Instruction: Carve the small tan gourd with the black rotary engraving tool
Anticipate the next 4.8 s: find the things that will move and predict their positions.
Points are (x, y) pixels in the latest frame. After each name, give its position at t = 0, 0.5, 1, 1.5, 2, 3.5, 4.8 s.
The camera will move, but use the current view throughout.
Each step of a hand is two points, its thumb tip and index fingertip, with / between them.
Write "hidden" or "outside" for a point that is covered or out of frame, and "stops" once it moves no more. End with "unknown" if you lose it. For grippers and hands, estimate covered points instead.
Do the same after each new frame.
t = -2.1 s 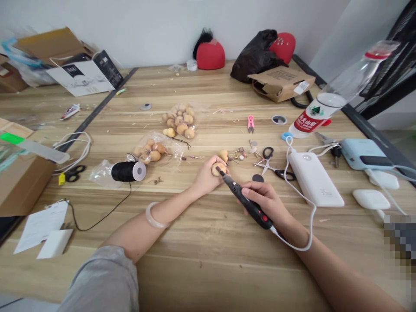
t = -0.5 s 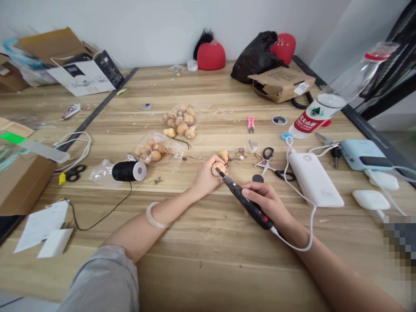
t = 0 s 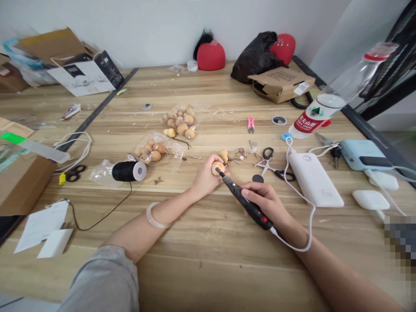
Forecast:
right hand: (239, 190)/(237, 196) (245, 184)/(241, 186) (241, 191)/(238, 193) (242, 189)/(239, 192) (242, 191)/(239, 192) (240, 193)/(237, 195) (243, 189)/(238, 191)

